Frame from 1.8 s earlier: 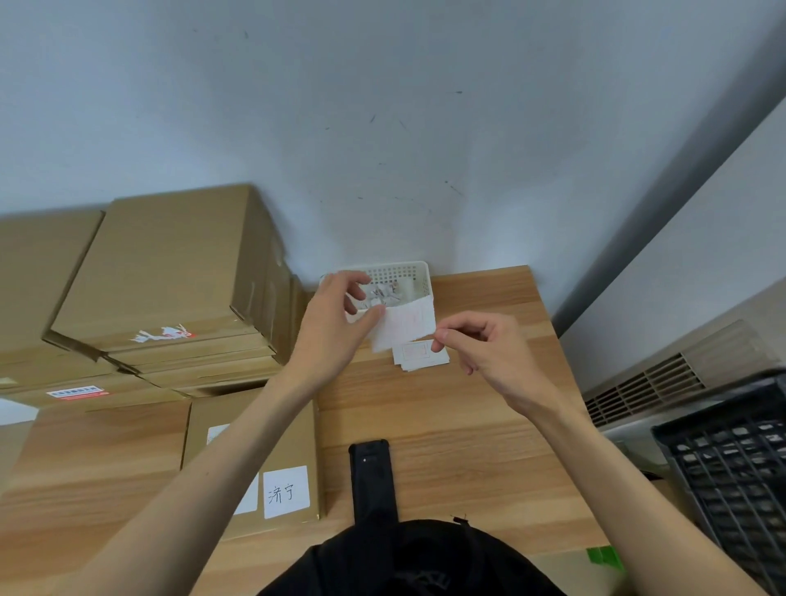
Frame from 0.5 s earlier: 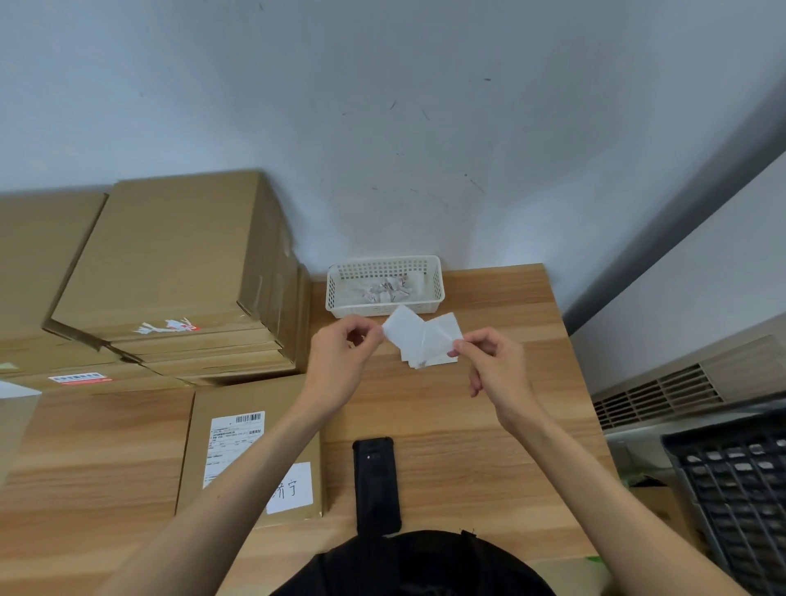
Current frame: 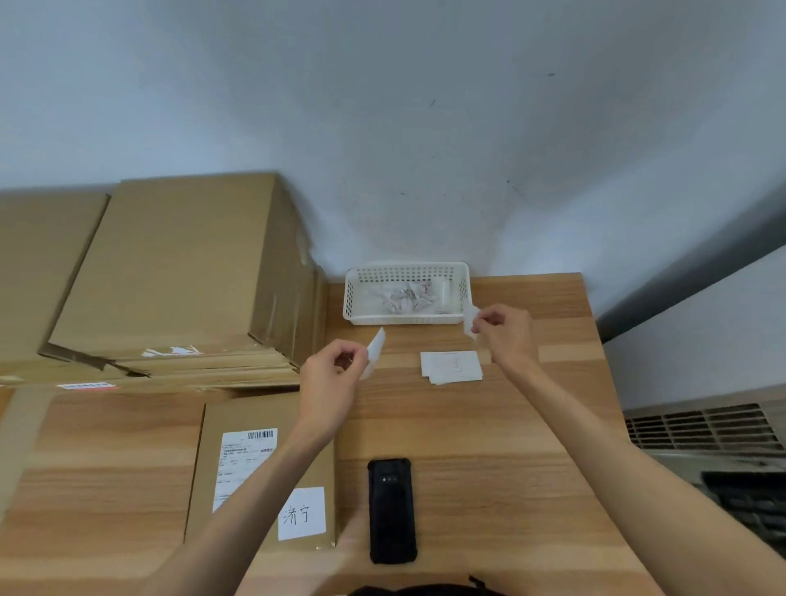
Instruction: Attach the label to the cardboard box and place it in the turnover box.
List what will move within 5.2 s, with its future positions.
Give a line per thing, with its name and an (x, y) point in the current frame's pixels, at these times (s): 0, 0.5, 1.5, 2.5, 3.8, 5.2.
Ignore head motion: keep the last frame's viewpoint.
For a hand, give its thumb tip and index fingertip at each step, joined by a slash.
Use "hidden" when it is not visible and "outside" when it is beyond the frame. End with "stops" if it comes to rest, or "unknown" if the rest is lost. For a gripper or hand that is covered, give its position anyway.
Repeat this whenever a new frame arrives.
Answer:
white label with faint red print: (373, 351) (377, 350) (374, 400) (305, 416) (300, 414) hidden
translucent label backing paper: (470, 320) (445, 295) (443, 297) (443, 297) (443, 297) hidden
left hand: (362, 352)/(369, 357) (365, 351)/(372, 353) (372, 402)/(377, 411) (278, 414)/(279, 419) (210, 468)/(186, 454) outside
right hand: (476, 322)/(470, 323) (457, 282)/(449, 287) (400, 388)/(398, 397) (328, 408)/(331, 414) (309, 446)/(333, 435) outside

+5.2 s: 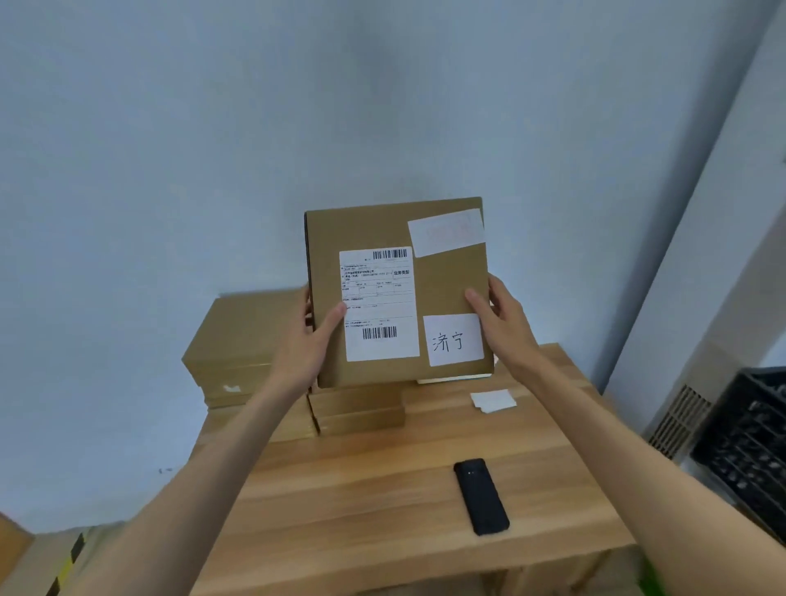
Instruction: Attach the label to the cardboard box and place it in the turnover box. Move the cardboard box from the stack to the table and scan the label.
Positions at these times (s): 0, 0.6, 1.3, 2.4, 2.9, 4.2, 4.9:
cardboard box with handwritten note: (399, 292) (614, 235) outside outside outside hidden hidden
white label with faint red print: (446, 232) (727, 163) hidden outside outside hidden hidden
left hand: (345, 302)/(326, 282) (536, 226)/(520, 202) outside outside outside (685, 296)/(653, 272) (332, 350)/(310, 333)
right hand: (472, 289)/(468, 274) (731, 254)/(736, 238) unknown

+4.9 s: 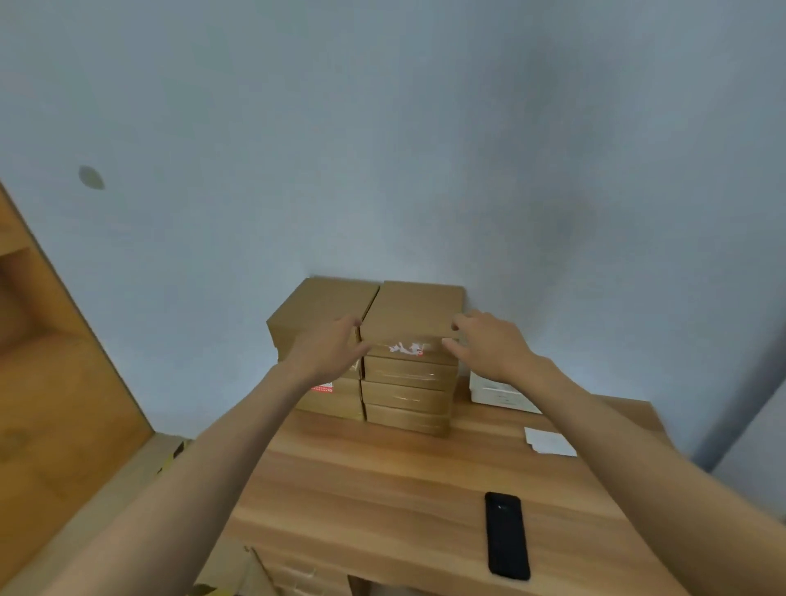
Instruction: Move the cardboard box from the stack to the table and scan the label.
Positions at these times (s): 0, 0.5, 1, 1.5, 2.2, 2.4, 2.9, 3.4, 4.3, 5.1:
cardboard box with torn sticker: (414, 320) (414, 320) (413, 315) (426, 328) (432, 300) (428, 309) (407, 346) (439, 344) (416, 466) (420, 485)
left hand: (372, 339)/(359, 320) (374, 321)/(366, 310) (370, 334)/(362, 330) (381, 359)/(372, 347) (396, 275)/(384, 260) (397, 281)/(384, 253) (408, 295)/(411, 270) (398, 301)/(382, 282) (380, 448)/(376, 437) (384, 476)/(380, 467)
right hand: (444, 336)/(457, 335) (441, 324)/(456, 328) (437, 339)/(456, 345) (456, 369)/(466, 359) (465, 293)/(478, 282) (472, 278)/(482, 278) (450, 319)/(459, 298) (484, 339)/(487, 333) (460, 469)/(459, 474) (478, 515)/(529, 528)

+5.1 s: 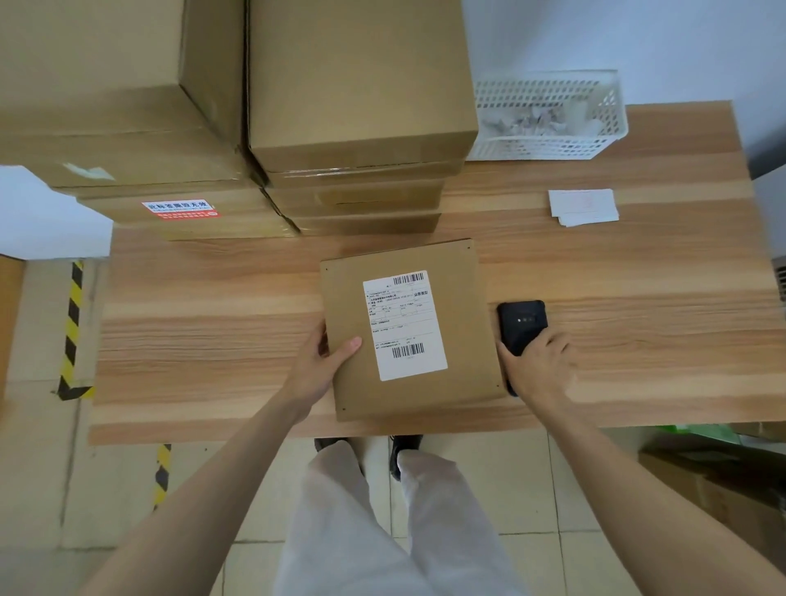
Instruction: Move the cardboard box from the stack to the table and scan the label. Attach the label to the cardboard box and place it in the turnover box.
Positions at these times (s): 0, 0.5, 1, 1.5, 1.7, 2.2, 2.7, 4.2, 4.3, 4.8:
black handheld scanner phone: (526, 347) (530, 348) (521, 375) (487, 397) (491, 393) (523, 352) (514, 350) stops
white label with faint red print: hidden hidden hidden hidden hidden hidden hidden (589, 193) (594, 182) (715, 112)
left hand: (359, 340)/(347, 318) (359, 339)/(344, 314) (360, 337)/(343, 312) (360, 337)/(344, 315) (360, 337)/(345, 314) (358, 339)/(342, 315) (344, 322)/(315, 288) (565, 189)/(565, 194) (570, 181)/(580, 188) (681, 104)/(678, 110)
right hand: (493, 339)/(557, 338) (507, 338)/(556, 343) (491, 364)/(534, 377) (462, 383)/(500, 382) (457, 377)/(507, 382) (499, 344)/(533, 354) (493, 331)/(533, 340) (612, 198)/(618, 182) (619, 193)/(625, 177) (770, 128)/(772, 134)

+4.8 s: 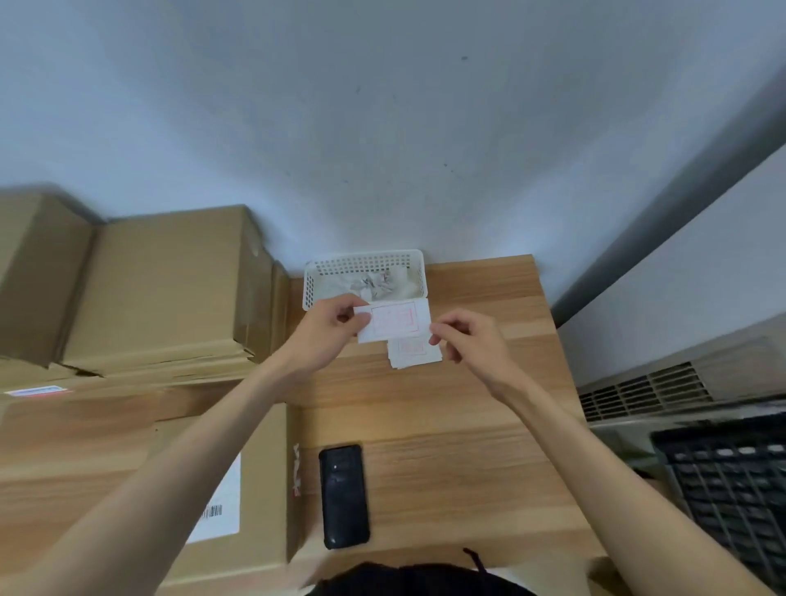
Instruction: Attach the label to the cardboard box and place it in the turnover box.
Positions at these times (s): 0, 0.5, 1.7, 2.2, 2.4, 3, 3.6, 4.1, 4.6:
white label with faint red print: (393, 320) (390, 334) (401, 340) (423, 355) (421, 355) (401, 362) (378, 344) (322, 328) (335, 335)
translucent label backing paper: hidden hidden hidden hidden hidden (414, 342) (419, 347) (435, 309) (409, 274)
left hand: (368, 315)/(373, 317) (359, 325)/(368, 325) (368, 330)/(368, 305) (420, 360)/(421, 366) (412, 357)/(418, 364) (412, 356)/(416, 367) (352, 342)/(356, 349) (310, 323)/(315, 327) (323, 336)/(328, 338)
right hand: (434, 329)/(431, 334) (433, 353)/(431, 357) (434, 351)/(430, 357) (423, 360)/(422, 366) (421, 364)/(421, 371) (417, 352)/(419, 360) (441, 350)/(438, 353) (434, 301)/(430, 303) (409, 266)/(400, 270)

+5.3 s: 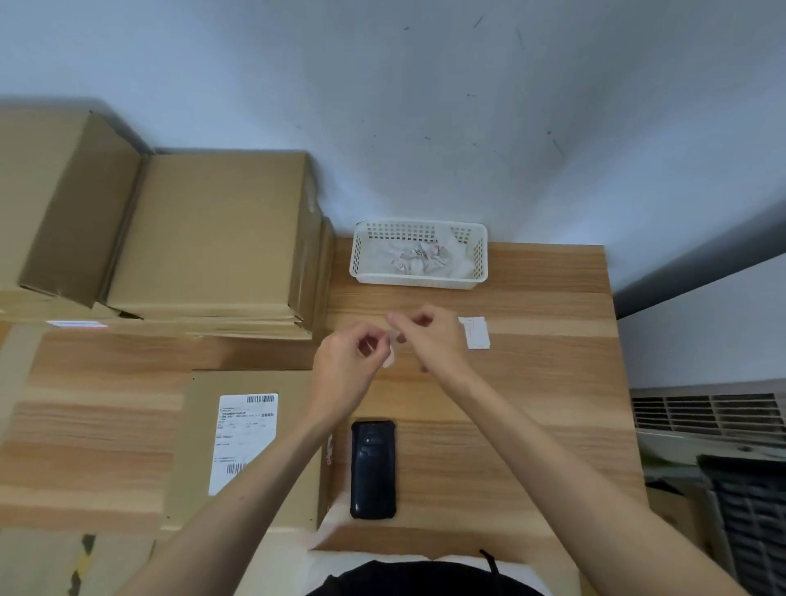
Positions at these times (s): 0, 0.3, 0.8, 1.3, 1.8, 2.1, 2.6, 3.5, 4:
cardboard box with torn sticker: (249, 450) (249, 450) (249, 450) (249, 450) (249, 450) (249, 450) (249, 450) (257, 446) (439, 474)
white label with faint red print: (391, 348) (350, 366) (273, 421) (278, 493) (277, 509) (279, 511) (275, 513) (287, 514) outside
left hand: (385, 341)/(390, 348) (355, 381)/(358, 388) (245, 422)/(248, 427) (249, 495)/(247, 500) (250, 509)/(245, 518) (250, 508)/(239, 514) (248, 511)/(223, 511) (197, 473)/(197, 441) (343, 468)/(339, 388)
right hand: (387, 314)/(396, 328) (365, 366)/(355, 371) (309, 422)/(299, 430) (310, 491)/(310, 499) (308, 507)/(309, 510) (307, 506)/(319, 510) (299, 509)/(314, 507) (303, 467)/(323, 448) (508, 560)/(537, 530)

